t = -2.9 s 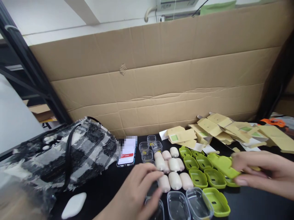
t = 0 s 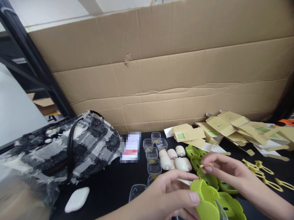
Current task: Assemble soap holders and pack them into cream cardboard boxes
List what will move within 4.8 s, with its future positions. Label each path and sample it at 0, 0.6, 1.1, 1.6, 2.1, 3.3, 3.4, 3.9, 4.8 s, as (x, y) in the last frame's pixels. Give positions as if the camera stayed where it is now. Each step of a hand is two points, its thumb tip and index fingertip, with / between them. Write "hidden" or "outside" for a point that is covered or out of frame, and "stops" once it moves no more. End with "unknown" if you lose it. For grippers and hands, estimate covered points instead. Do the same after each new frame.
green soap holder lid: (205, 199) (204, 199) (188, 163) (193, 170) (195, 160) (189, 167) (179, 165) (168, 162) (177, 183)
yellow hanging loop: (205, 166) (203, 167) (207, 153) hidden hidden hidden hidden (168, 163) hidden
white soap bar: (182, 164) (182, 164) (182, 164) (182, 164) (182, 164) (182, 164) (182, 164) (184, 163) (181, 175)
left hand: (206, 198)/(199, 180) (207, 202)/(199, 182) (183, 154)/(188, 162) (197, 163)/(197, 171) (198, 161)/(201, 167) (193, 168)/(186, 156) (182, 159)/(186, 157) (163, 153)/(175, 156) (178, 173)/(184, 156)
right hand: (204, 167)/(203, 167) (204, 169)/(201, 170) (208, 156)/(205, 155) (198, 173)/(195, 178) (201, 161)/(197, 171) (194, 182)/(181, 155) (190, 182)/(175, 149) (189, 170)/(178, 162) (186, 183)/(168, 162)

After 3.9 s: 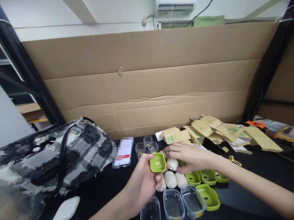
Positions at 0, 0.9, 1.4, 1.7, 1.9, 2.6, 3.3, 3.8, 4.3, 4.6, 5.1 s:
green soap holder lid: (158, 163) (164, 178) (165, 183) (163, 178) (164, 175) (163, 175) (163, 177) (163, 179) (166, 179) (167, 170) (173, 170)
white soap bar: (173, 164) (169, 173) (172, 181) (168, 178) (163, 175) (163, 175) (166, 178) (164, 181) (170, 180) (169, 171) (174, 169)
left hand: (154, 155)/(164, 156) (165, 169)/(170, 155) (170, 174)/(177, 168) (168, 167)/(178, 167) (174, 167)/(179, 177) (172, 165)/(174, 179) (167, 162)/(169, 166) (167, 171)/(169, 166) (169, 169)/(173, 170) (174, 173)/(167, 153) (174, 175)/(165, 150)
right hand: (177, 169)/(167, 163) (172, 178)/(157, 161) (172, 182)/(159, 172) (167, 188)/(157, 166) (173, 183)/(162, 161) (177, 175)/(173, 178) (175, 174)/(169, 175) (175, 178)/(168, 181) (178, 176)/(171, 178) (179, 174)/(175, 171) (176, 183)/(170, 160)

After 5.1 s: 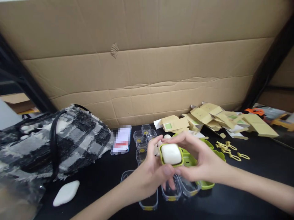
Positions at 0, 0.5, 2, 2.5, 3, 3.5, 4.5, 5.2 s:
green soap holder lid: (171, 155) (194, 181) (175, 193) (173, 190) (173, 190) (173, 190) (173, 190) (171, 194)
yellow hanging loop: hidden (200, 171) (175, 190) (174, 189) (174, 189) (174, 189) (174, 189) (191, 143)
white soap bar: (171, 154) (188, 189) hidden hidden hidden hidden hidden hidden
clear plastic soap holder cup: (171, 189) (178, 203) (176, 200) (174, 195) (174, 195) (174, 195) (174, 195) (172, 199)
cream cardboard box: (173, 123) (173, 123) (173, 123) (167, 101) (167, 131) (162, 136) (165, 139) (164, 144)
left hand: (173, 160)/(163, 136) outside/(173, 184) (174, 128)/(170, 111) (163, 104)/(163, 102) (165, 130)/(180, 132) (163, 139)/(172, 138) (171, 145)/(171, 144) (171, 157)/(159, 133)
right hand: (173, 168)/(168, 146) (205, 196)/(189, 166) (178, 197)/(168, 173) (184, 132)/(176, 121) (176, 155)/(161, 151) (179, 167)/(169, 160) (188, 161)/(185, 160) (172, 191)/(162, 186)

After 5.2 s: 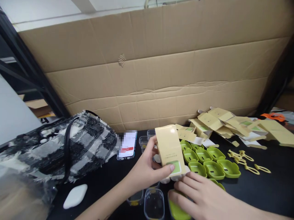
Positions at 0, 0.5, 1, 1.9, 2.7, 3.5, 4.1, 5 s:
green soap holder lid: (179, 207) (197, 112) (183, 147) hidden hidden hidden hidden hidden
yellow hanging loop: (198, 153) (215, 108) (187, 144) hidden hidden hidden hidden hidden
white soap bar: hidden (187, 121) (175, 151) hidden hidden hidden hidden hidden
clear plastic soap holder cup: (179, 212) (186, 120) (174, 151) hidden hidden hidden hidden hidden
cream cardboard box: (170, 152) (174, 154) (167, 155) (172, 149) (174, 152) (172, 123) (159, 128) (160, 128)
green soap holder lid: (218, 186) (218, 186) (218, 186) (218, 186) (218, 186) (218, 186) (218, 186) (191, 179)
left hand: (178, 166)/(165, 139) (171, 165)/(165, 147) (173, 167)/(165, 146) (171, 160)/(164, 140) (169, 168)/(172, 145) (141, 126)/(135, 119) (143, 127)/(140, 124) (195, 174)/(191, 161)
right hand: (180, 203)/(169, 196) (203, 123)/(199, 106) (186, 159)/(179, 142) (183, 142)/(176, 129) (181, 144)/(175, 140) (176, 122)/(174, 114) (159, 126)/(157, 122) (207, 195)/(204, 188)

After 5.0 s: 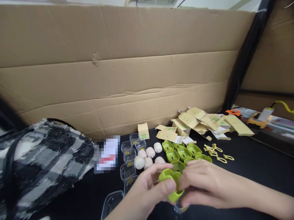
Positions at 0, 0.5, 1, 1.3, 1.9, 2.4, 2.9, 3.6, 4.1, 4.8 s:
green soap holder lid: (171, 185) (155, 166) (156, 167) (158, 169) (164, 180) (165, 181) (169, 187) (170, 186) (179, 193) (142, 163)
yellow hanging loop: hidden hidden (207, 148) (181, 154) hidden hidden hidden hidden (163, 189) (143, 163)
left hand: (173, 180)/(171, 164) (153, 169)/(154, 151) (158, 171)/(152, 153) (164, 176)/(161, 158) (175, 200)/(172, 170) (180, 204)/(177, 178) (178, 206)/(177, 174) (161, 192)/(163, 194) (159, 194)/(159, 191) (149, 162)/(150, 157)
right hand: (185, 200)/(183, 192) (201, 147)/(199, 144) (194, 137)/(194, 138) (184, 153)/(183, 153) (187, 195)/(166, 184) (183, 195)/(167, 186) (181, 190)/(171, 190) (176, 188)/(174, 180) (182, 212)/(175, 184) (160, 170)/(143, 149)

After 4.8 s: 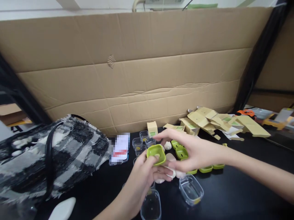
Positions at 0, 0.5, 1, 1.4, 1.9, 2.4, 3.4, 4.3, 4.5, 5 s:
green soap holder lid: (156, 155) (153, 151) (156, 156) (161, 165) (161, 167) (162, 169) (165, 170) (170, 169) (184, 162) (201, 166)
yellow hanging loop: (156, 155) (153, 151) (156, 157) hidden hidden hidden hidden hidden hidden (208, 163)
white soap bar: (170, 173) (168, 171) (169, 137) (168, 161) (166, 164) (169, 168) (172, 171) (169, 168) (183, 159) (195, 170)
left hand: (163, 154)/(163, 151) (151, 149)/(163, 149) (154, 151)/(160, 149) (159, 159)/(166, 158) (160, 164)/(165, 166) (166, 166)/(168, 167) (169, 171)/(172, 171) (169, 167)/(175, 162) (178, 172)/(178, 164) (188, 207)/(183, 180)
right hand: (173, 161)/(157, 142) (173, 179)/(169, 168) (167, 141)/(162, 134) (166, 173)/(162, 157) (164, 177)/(161, 164) (167, 172)/(161, 169) (169, 180)/(165, 175) (171, 191)/(158, 162) (181, 175)/(172, 153) (203, 186)/(189, 157)

